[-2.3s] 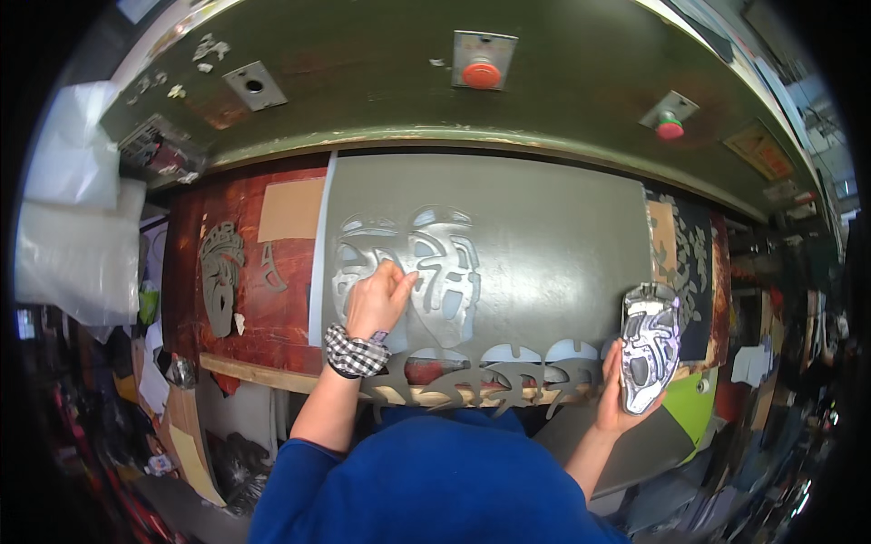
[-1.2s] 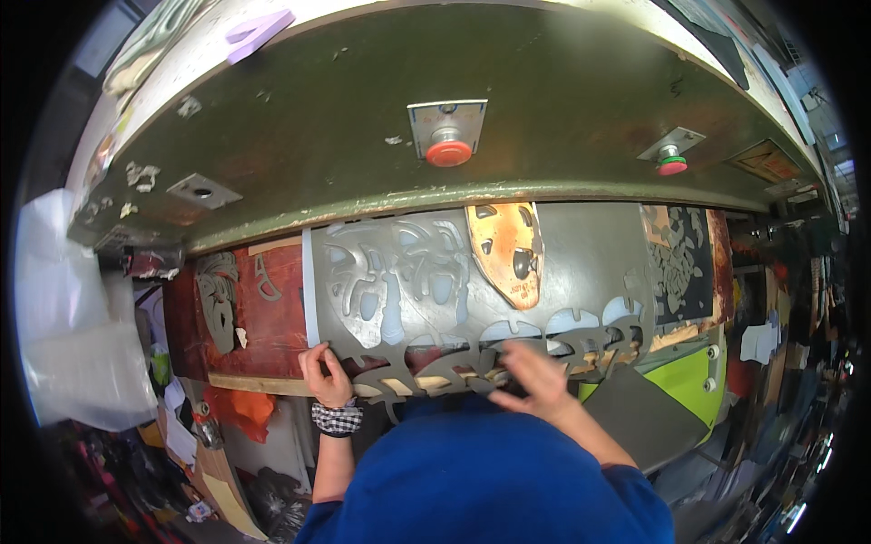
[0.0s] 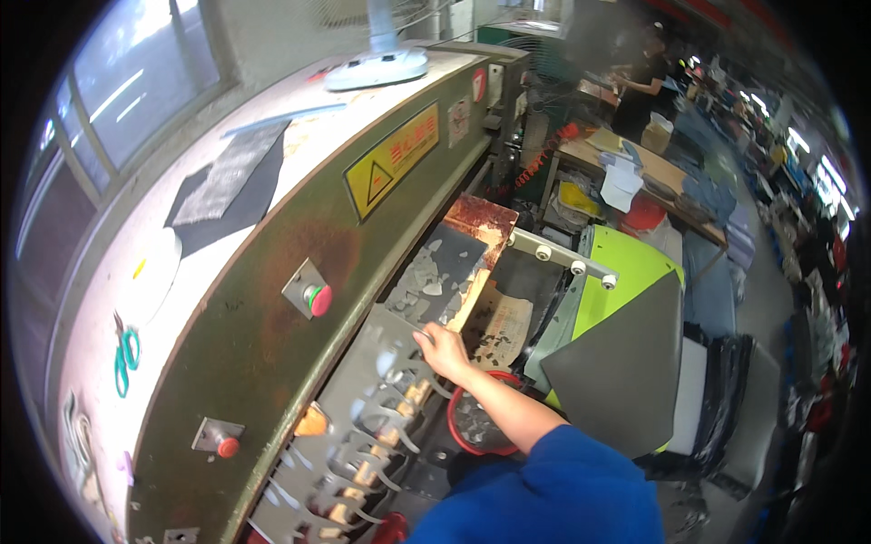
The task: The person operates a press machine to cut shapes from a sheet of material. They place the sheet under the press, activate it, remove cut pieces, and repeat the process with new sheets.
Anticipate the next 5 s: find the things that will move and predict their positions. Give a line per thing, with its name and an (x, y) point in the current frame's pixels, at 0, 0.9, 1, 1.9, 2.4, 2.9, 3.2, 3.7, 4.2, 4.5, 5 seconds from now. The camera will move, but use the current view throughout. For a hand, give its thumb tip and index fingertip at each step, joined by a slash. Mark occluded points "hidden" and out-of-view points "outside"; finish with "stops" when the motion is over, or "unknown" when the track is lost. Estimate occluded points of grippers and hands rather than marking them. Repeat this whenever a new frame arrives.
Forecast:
yellow shoe-shaped cutting die: (312, 422) (351, 435) (359, 433) (368, 404) (301, 391) (301, 391) (301, 391) (301, 391) (336, 423) (365, 415) (412, 379)
large gray material sheet: (347, 428) (341, 468) (341, 468) (341, 468) (336, 444) (327, 448) (327, 432) (332, 435) (369, 456) stops
red wooden sliding press board: (361, 422) (335, 480) (335, 480) (335, 480) (332, 453) (336, 454) (334, 440) (338, 446) (371, 453) (379, 447) (379, 447)
gray cut-out shoe piece: hidden (325, 448) (335, 448) (340, 474) stops
gray cut-out shoe piece: hidden hidden hidden hidden hidden hidden hidden hidden hidden (370, 410) (391, 418)
left hand: (290, 533)/(287, 531) (338, 448)/(347, 450) (336, 439)/(347, 443) (323, 523)/(306, 516) outside (259, 524)/(255, 524) (256, 522)/(254, 523) outside outside (333, 512)/(321, 509) (367, 454)/(377, 465)
right hand: (415, 335)/(425, 337) (382, 461)/(369, 408) (391, 455)/(377, 405) (413, 433)/(395, 397) (357, 436)/(342, 408) (286, 332)/(315, 268) (332, 390)/(330, 343) (380, 388)/(376, 374) (385, 442)/(361, 404) (407, 428)/(395, 385) (450, 369)/(428, 360)

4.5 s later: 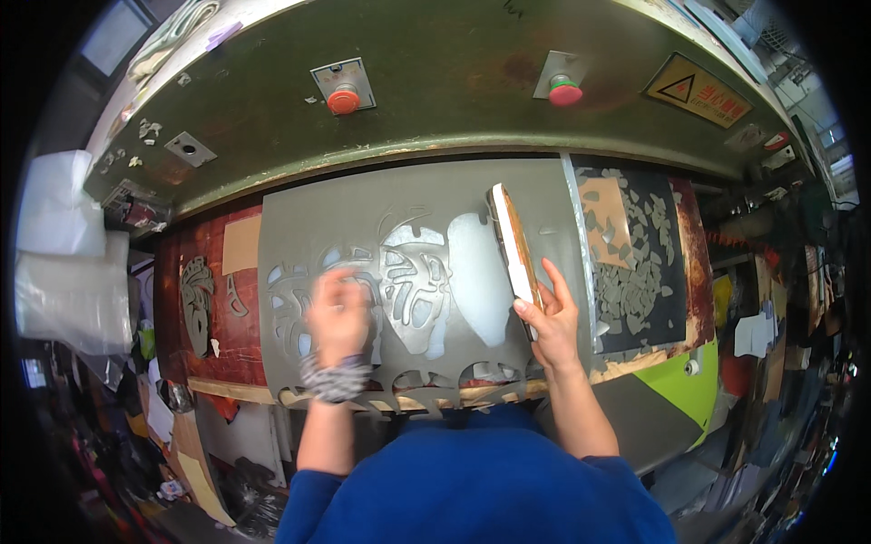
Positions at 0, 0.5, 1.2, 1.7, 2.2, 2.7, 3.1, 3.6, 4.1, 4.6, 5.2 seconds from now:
yellow shoe-shaped cutting die: (516, 256) (583, 279) (656, 329) (628, 257) (547, 243) (538, 173) (538, 173) (538, 173) (540, 205) (572, 201) (660, 267)
large gray material sheet: (425, 275) (425, 275) (425, 275) (425, 275) (425, 275) (413, 258) (403, 255) (432, 215) (421, 232) stops
red wooden sliding press board: (435, 279) (435, 279) (435, 279) (435, 279) (435, 279) (439, 279) (435, 290) (460, 221) (441, 247) stops
gray cut-out shoe piece: (497, 252) (499, 276) (469, 282) (467, 227) stops
gray cut-out shoe piece: hidden hidden hidden hidden hidden hidden hidden hidden hidden (552, 203) (417, 140)
left hand: (355, 289)/(349, 275) (445, 279)/(439, 295) (456, 266)/(453, 257) (577, 284)/(580, 247) (394, 308)/(403, 295) (274, 280)/(270, 277) (254, 250)/(250, 246) (308, 227)/(301, 220) (269, 240)/(265, 230) (535, 197)/(532, 212) (394, 93)/(408, 114)
right hand: (513, 304)/(540, 261) (596, 308)/(584, 277) (659, 359)/(644, 333) (603, 320)/(630, 288) (527, 310)/(562, 263) (588, 154)/(628, 145) (555, 111)/(627, 111) (546, 199)/(553, 211) (510, 246)/(541, 212) (577, 230)/(593, 209) (651, 279)/(673, 275)

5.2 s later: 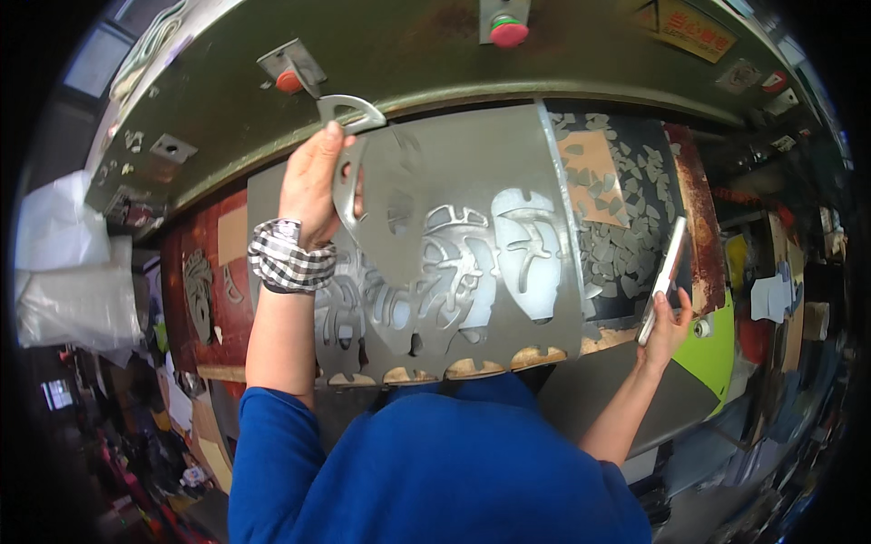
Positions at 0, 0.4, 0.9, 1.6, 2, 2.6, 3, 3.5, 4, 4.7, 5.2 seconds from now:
yellow shoe-shaped cutting die: (664, 279) (662, 286) (660, 304) stops
large gray material sheet: (415, 245) (415, 245) (410, 246) (408, 255) (406, 250) (407, 256) (411, 256) (396, 255) (387, 258) (403, 247) (407, 243)
gray cut-out shoe piece: (277, 305) (277, 305) (277, 305) (277, 305) (277, 305) (277, 305) (277, 305) (277, 305) (283, 331) (292, 365) (303, 368)
gray cut-out shoe piece: (340, 306) (340, 306) (340, 306) (340, 306) (340, 306) (322, 336) (258, 242) (180, 170) (288, 352) (201, 303) (229, 312)
gray cut-out shoe piece: (370, 184) (425, 287) (431, 283) (277, 88) (388, 295) hidden hidden hidden hidden hidden hidden
left hand: (334, 136)/(357, 153) (408, 308)/(404, 276) (426, 331)/(446, 321) (248, 47)/(267, 36) (387, 362)/(411, 345) (325, 355)/(337, 327) (198, 226)/(225, 211) (97, 167)/(108, 149) (300, 413)/(306, 396) (134, 288)/(158, 279) (241, 375)/(248, 369)
right hand: (653, 294)/(678, 286) (630, 304)/(646, 295) (466, 353)/(473, 341) (440, 370)/(450, 360) (436, 346)/(424, 356) (372, 371)/(371, 368) (386, 378)/(390, 365) (340, 392)/(341, 381) (325, 394)/(328, 399) (312, 378)/(320, 384) (319, 370)/(331, 382)

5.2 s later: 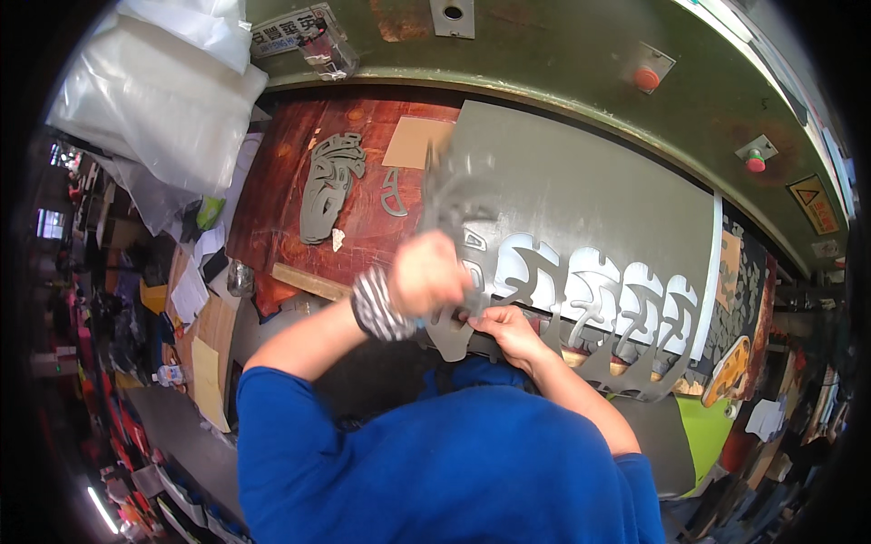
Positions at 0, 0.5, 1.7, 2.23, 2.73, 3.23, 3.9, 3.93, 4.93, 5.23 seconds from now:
large gray material sheet: (578, 238) (574, 235) (543, 240) (543, 229) stops
gray cut-out shoe piece: (456, 310) (442, 262) (318, 75) hidden hidden hidden hidden hidden hidden hidden
left hand: (462, 291)/(459, 288) (464, 298)/(472, 276) (308, 52)/(303, 42) (315, 222)/(339, 209) (325, 155)/(302, 149) (318, 156)/(307, 134) (309, 155)/(311, 143) (310, 154)/(313, 142) (306, 149)/(309, 138) (310, 147)/(318, 136)
right hand: (470, 318)/(480, 336) (488, 304)/(473, 315) (528, 338)/(524, 312) (533, 328)/(529, 307) (539, 322)/(535, 304) (542, 323)/(538, 306) (544, 316)/(539, 303) (544, 316)/(540, 303) (546, 308)/(540, 299) (545, 307)/(540, 298)

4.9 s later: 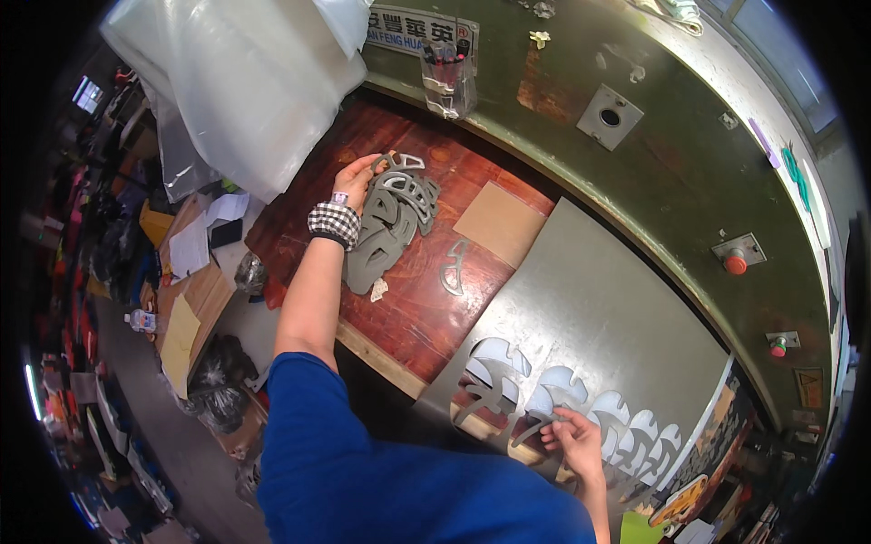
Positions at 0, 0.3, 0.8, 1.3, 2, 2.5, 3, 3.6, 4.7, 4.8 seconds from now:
yellow shoe-shaped cutting die: (679, 500) (679, 500) (679, 500) (679, 500) hidden hidden (680, 498) (643, 364) hidden hidden
large gray material sheet: (585, 351) (585, 351) (587, 351) (586, 351) (590, 351) (611, 375) (639, 400) (629, 383) (656, 321) (655, 321)
red wooden sliding press board: (517, 313) (517, 313) (517, 313) (517, 313) (517, 313) (517, 313) (517, 313) (517, 313) (614, 305) (610, 305)
left hand: (373, 168)/(380, 156) (378, 167)/(391, 159) (393, 208)/(401, 173) (392, 184)/(392, 152) (540, 326)/(545, 285) (551, 333)/(554, 293) (534, 337)/(538, 299) (535, 335)/(533, 297) (538, 262)/(525, 270) (537, 263)/(524, 271)
right hand: (555, 422)/(552, 411) (555, 421)/(552, 410) (555, 420)/(552, 410) (560, 421)/(555, 410) (651, 406)/(661, 399) (663, 419)/(673, 407) (678, 513)/(677, 489) (613, 421)/(653, 379) (763, 343)/(779, 374) (752, 353)/(773, 375)

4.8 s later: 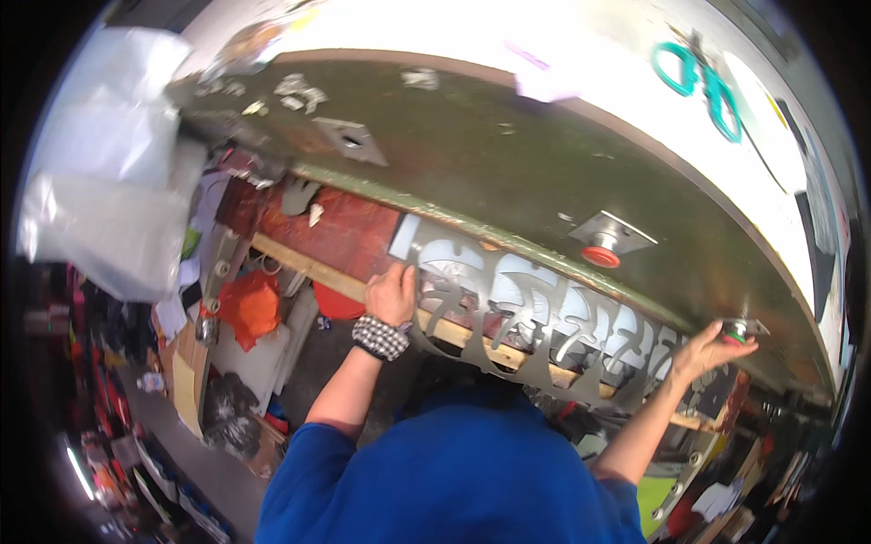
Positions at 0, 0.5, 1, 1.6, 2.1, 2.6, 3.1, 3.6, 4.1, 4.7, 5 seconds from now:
yellow shoe-shaped cutting die: hidden (480, 246) (452, 297) (491, 327) (512, 340) (539, 269) (539, 269) (539, 269) (510, 304) (502, 378) (607, 424)
large gray material sheet: (538, 313) (509, 349) (507, 357) (507, 357) (507, 357) (537, 327) (543, 293) (543, 296) (538, 326) (532, 344) (532, 344)
red wooden sliding press board: (490, 299) (398, 307) (372, 334) (421, 358) (421, 358) (493, 310) (515, 283) (515, 296) (499, 317) (490, 324) (490, 324)
gray cut-out shoe piece: hidden hidden hidden (447, 308) (442, 304) (450, 264) stops
gray cut-out shoe piece: hidden hidden hidden hidden hidden hidden hidden hidden hidden (516, 330) (483, 324)
left hand: (412, 268)/(404, 277) (418, 293)/(413, 298) (415, 308)/(415, 294) (420, 290)/(412, 293) (412, 292)/(410, 271) (402, 258)/(401, 244) (408, 236)/(402, 246) (397, 247)/(396, 256) (362, 317)/(358, 309) (513, 310)/(507, 317) (459, 301)/(444, 306)
right hand: (712, 322)/(748, 345) (675, 317)/(683, 317) (446, 320)/(470, 278) (506, 355)/(540, 299) (508, 367)/(568, 324) (620, 312)/(670, 302) (720, 296)/(752, 327) (676, 368)/(667, 377) (496, 322)/(536, 288) (525, 383)/(571, 344) (605, 434)/(630, 399)

